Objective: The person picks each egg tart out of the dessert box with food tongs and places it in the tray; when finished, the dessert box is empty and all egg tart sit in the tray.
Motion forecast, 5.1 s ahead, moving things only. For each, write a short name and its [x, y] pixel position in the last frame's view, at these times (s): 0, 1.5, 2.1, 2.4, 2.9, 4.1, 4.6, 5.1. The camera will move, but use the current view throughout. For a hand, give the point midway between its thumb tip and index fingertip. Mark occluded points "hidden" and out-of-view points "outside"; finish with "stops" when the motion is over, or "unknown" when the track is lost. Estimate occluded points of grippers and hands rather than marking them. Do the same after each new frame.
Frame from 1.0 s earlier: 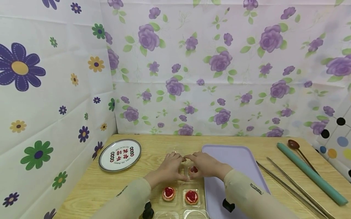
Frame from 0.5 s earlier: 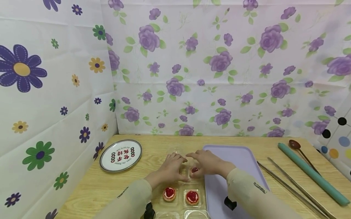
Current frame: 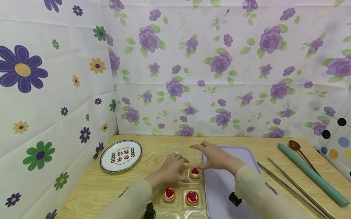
left hand: [187, 170] [187, 169] [188, 170] [188, 170] [187, 170] [183, 165] [183, 168] [185, 179]
right hand: [191, 156] [197, 141] [195, 146] [195, 148] [195, 151] [197, 144] [202, 147] [216, 157]

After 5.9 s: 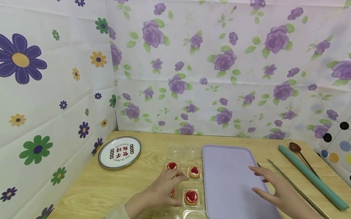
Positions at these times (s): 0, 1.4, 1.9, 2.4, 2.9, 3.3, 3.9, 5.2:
metal food tongs: [297, 190] [297, 190] [297, 190] [297, 192] [299, 188] [298, 179] [282, 173] [246, 192]
right hand: [247, 176] [283, 179] [283, 183] [283, 184] [288, 182] [288, 176] [274, 173] [229, 190]

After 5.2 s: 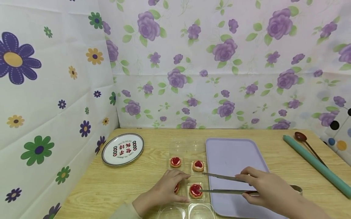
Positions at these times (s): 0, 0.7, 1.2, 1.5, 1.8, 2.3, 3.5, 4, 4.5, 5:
metal food tongs: [250, 186] [237, 188] [235, 188] [236, 188] [239, 187] [249, 184] [279, 190] [290, 196] [294, 198] [292, 195]
egg tart with red topping: [196, 191] [196, 191] [196, 190] [196, 188] [198, 184] [204, 179] [228, 180] [237, 185] [240, 187] [240, 189]
right hand: [233, 184] [223, 186] [222, 187] [222, 188] [224, 186] [231, 183] [260, 190] [270, 196] [272, 197] [275, 193]

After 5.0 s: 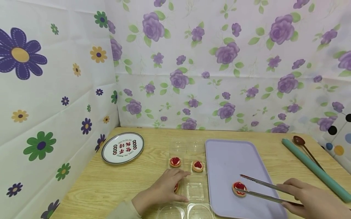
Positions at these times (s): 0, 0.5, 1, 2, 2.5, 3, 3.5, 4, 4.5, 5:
metal food tongs: [291, 196] [284, 188] [262, 184] [220, 186] [210, 186] [208, 186] [212, 186] [230, 183] [254, 186] [266, 193]
egg tart with red topping: [174, 187] [174, 187] [174, 187] [174, 187] [174, 187] [172, 186] [174, 183] [186, 176] [206, 174] [217, 180]
left hand: [187, 184] [181, 180] [170, 180] [164, 183] stops
right hand: [274, 194] [264, 187] [242, 181] [207, 184] [199, 184] [198, 185] [201, 185] [215, 181] [236, 184] [247, 193]

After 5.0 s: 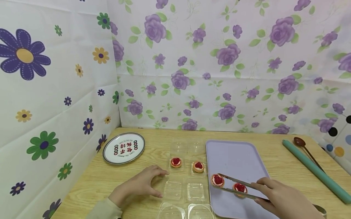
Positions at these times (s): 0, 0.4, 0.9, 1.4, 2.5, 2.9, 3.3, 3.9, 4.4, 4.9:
metal food tongs: [267, 194] [271, 200] [272, 202] [275, 198] [256, 175] [246, 171] [238, 169] [234, 168] stops
egg tart with red topping: [217, 180] [222, 187] [223, 189] stops
left hand: [164, 183] [164, 183] [165, 182] [166, 178] [187, 159] [190, 160] [192, 161] stops
right hand: [248, 193] [253, 199] [254, 200] [255, 195] [241, 173] [232, 169] [226, 168] [223, 168] stops

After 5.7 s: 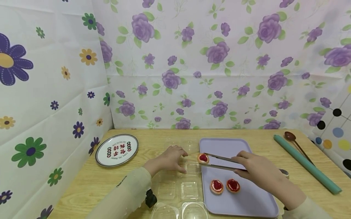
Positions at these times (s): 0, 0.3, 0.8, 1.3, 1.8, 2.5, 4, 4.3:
metal food tongs: [243, 166] [252, 169] [264, 175] [271, 180] [271, 180] [268, 171] [215, 159] [207, 159]
egg tart with red topping: [203, 159] [210, 160] [221, 164] [227, 169] [227, 171] [227, 171] [227, 171] hidden
left hand: [185, 162] [185, 163] [185, 163] [185, 163] [185, 163] [179, 156] [162, 158] [163, 159]
right hand: [228, 165] [236, 167] [247, 174] [253, 179] [254, 178] [250, 169] [205, 158] [198, 158]

